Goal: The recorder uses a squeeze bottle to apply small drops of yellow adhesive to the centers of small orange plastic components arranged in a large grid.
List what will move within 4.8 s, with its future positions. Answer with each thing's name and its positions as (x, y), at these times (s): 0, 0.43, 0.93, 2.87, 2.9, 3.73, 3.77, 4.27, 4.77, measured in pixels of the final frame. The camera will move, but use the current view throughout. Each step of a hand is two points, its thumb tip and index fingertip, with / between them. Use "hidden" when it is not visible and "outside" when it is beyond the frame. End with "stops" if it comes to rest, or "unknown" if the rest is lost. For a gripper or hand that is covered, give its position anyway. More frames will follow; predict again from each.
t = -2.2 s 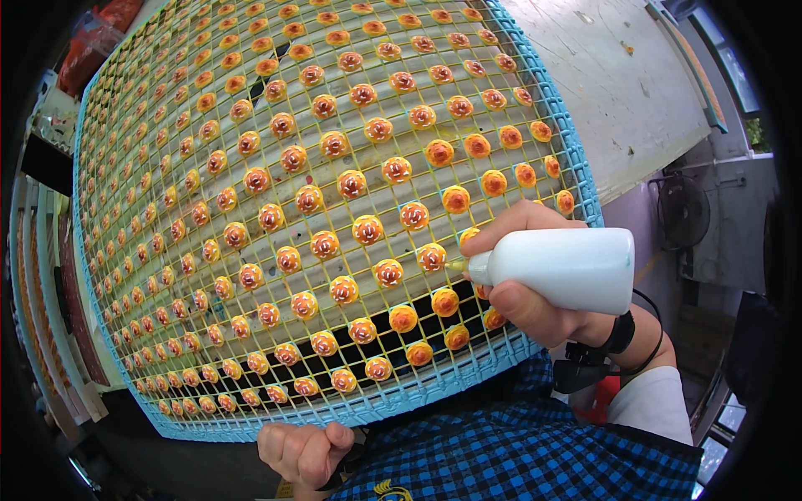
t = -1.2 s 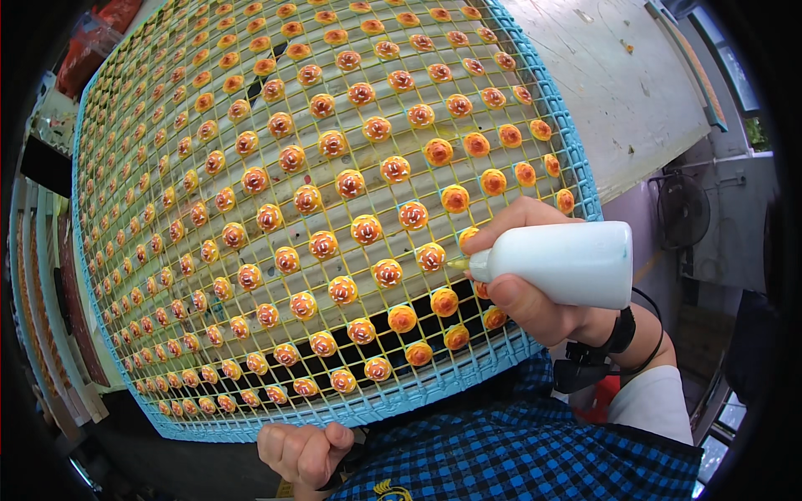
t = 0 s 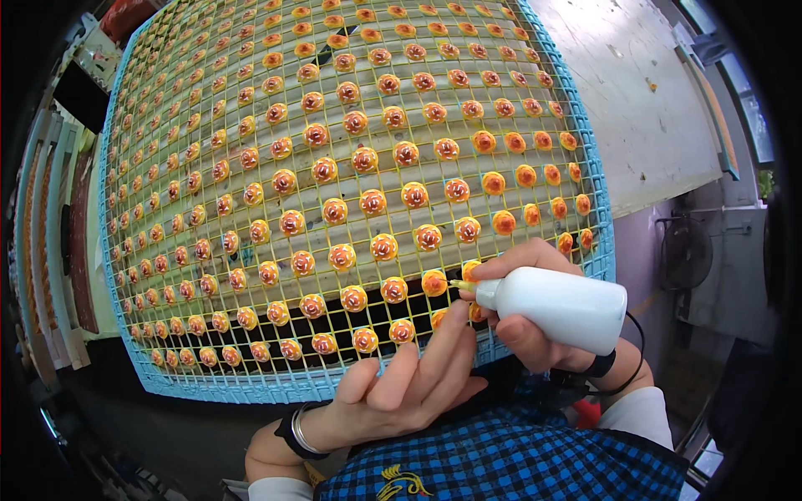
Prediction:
white squeeze bottle with yellow nozzle: (556, 307) (547, 298) (544, 299) (553, 296) (553, 296) (546, 305) (548, 303) (544, 314) (542, 314)
left hand: (481, 380)/(464, 338) (479, 368)/(453, 320) stops
right hand: (496, 332)/(491, 284) (486, 314)/(481, 285) (482, 313)/(479, 284) (490, 301)/(493, 286) (489, 301)/(493, 286) (479, 319)/(488, 300) (479, 319)/(489, 299) (478, 336)/(484, 302) (474, 337)/(479, 300)

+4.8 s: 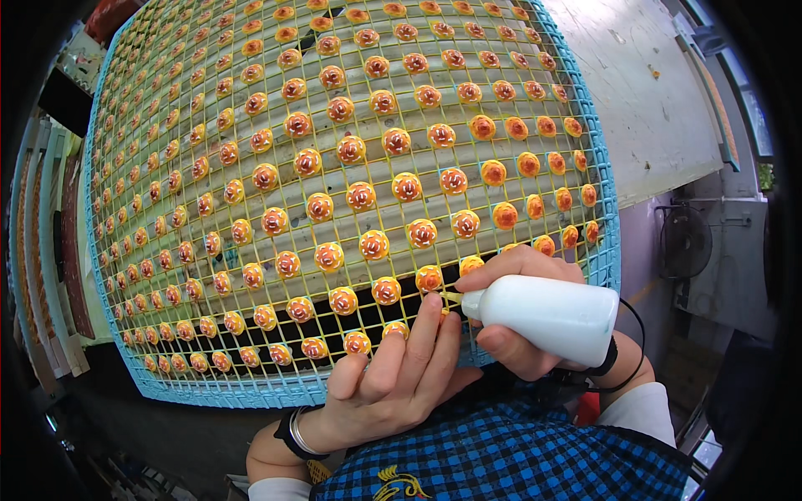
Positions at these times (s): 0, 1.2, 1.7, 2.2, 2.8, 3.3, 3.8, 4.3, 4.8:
white squeeze bottle with yellow nozzle: (545, 317) (557, 314) (555, 314) (562, 311) (558, 314) (556, 311) (556, 307) (601, 303) (580, 294)
left hand: (474, 366)/(447, 319) (476, 364)/(449, 319) (476, 365)/(449, 320) (476, 364)/(449, 316) (476, 361)/(448, 317) (475, 361)/(448, 317) (476, 363)/(450, 316) (480, 374)/(461, 330) (502, 362)/(488, 313)
right hand: (472, 342)/(477, 301) (483, 341)/(485, 297) (482, 341)/(485, 303) (492, 332)/(490, 294) (487, 334)/(491, 299) (483, 336)/(486, 294) (484, 331)/(486, 284) (536, 319)/(524, 274) (518, 306)/(516, 279)

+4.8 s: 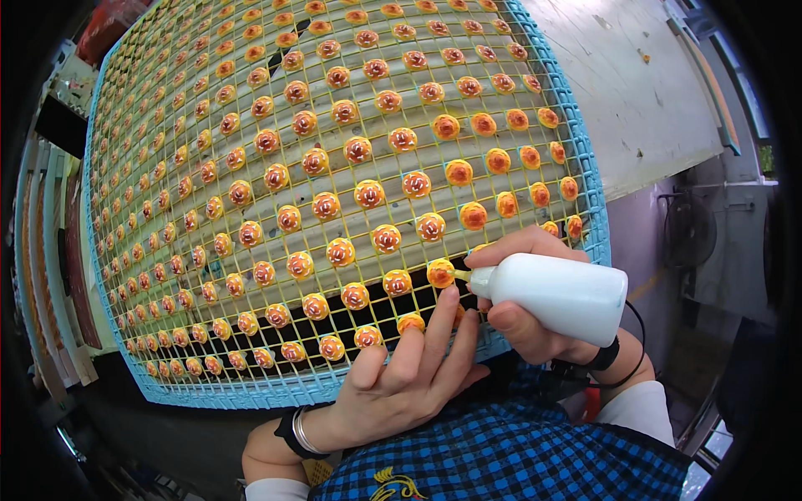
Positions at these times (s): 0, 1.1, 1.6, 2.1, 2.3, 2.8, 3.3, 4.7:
right hand: (484, 309)/(485, 280) (485, 320)/(486, 290) (492, 320)/(497, 292) (496, 318)/(500, 288) (496, 318)/(501, 288) (497, 311)/(504, 280) stops

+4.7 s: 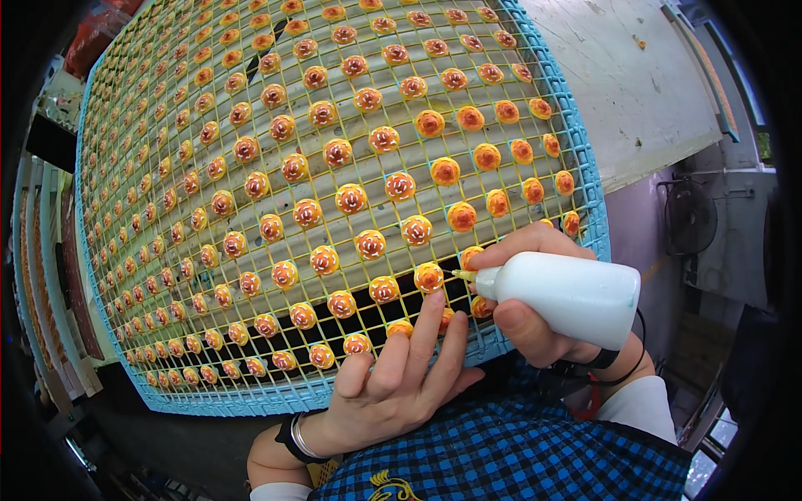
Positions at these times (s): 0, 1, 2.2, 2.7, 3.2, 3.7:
right hand: (484, 315)/(495, 286) (477, 311)/(485, 278) (485, 322)/(486, 284) (489, 321)/(490, 282) (487, 325)/(490, 286) (480, 333)/(484, 281)

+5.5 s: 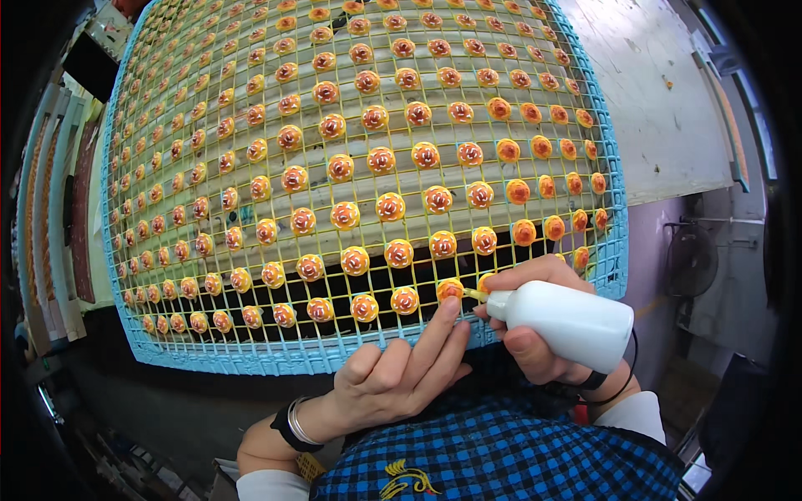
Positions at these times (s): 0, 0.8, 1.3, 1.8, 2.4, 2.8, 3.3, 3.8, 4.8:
right hand: (502, 337)/(500, 299) (483, 341)/(489, 293) (486, 348)/(493, 297) (483, 351)/(493, 300) (485, 356)/(494, 302) (485, 354)/(493, 304) (500, 355)/(504, 303) (493, 350)/(504, 304) (506, 343)/(510, 299)

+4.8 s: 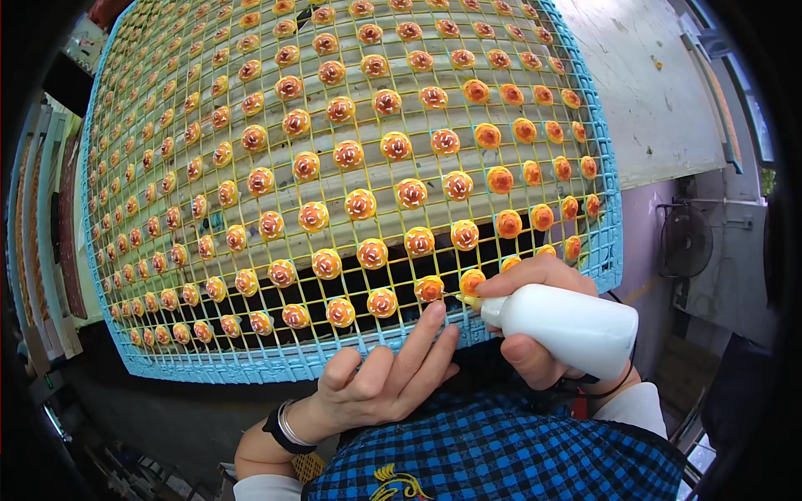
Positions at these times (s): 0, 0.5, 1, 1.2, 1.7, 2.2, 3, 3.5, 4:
right hand: (491, 347)/(495, 298) (474, 346)/(483, 290) (487, 343)/(490, 291) (479, 351)/(483, 302) (482, 350)/(486, 294) (484, 349)/(488, 290) (487, 358)/(490, 299) (477, 358)/(487, 302) (480, 355)/(490, 302)

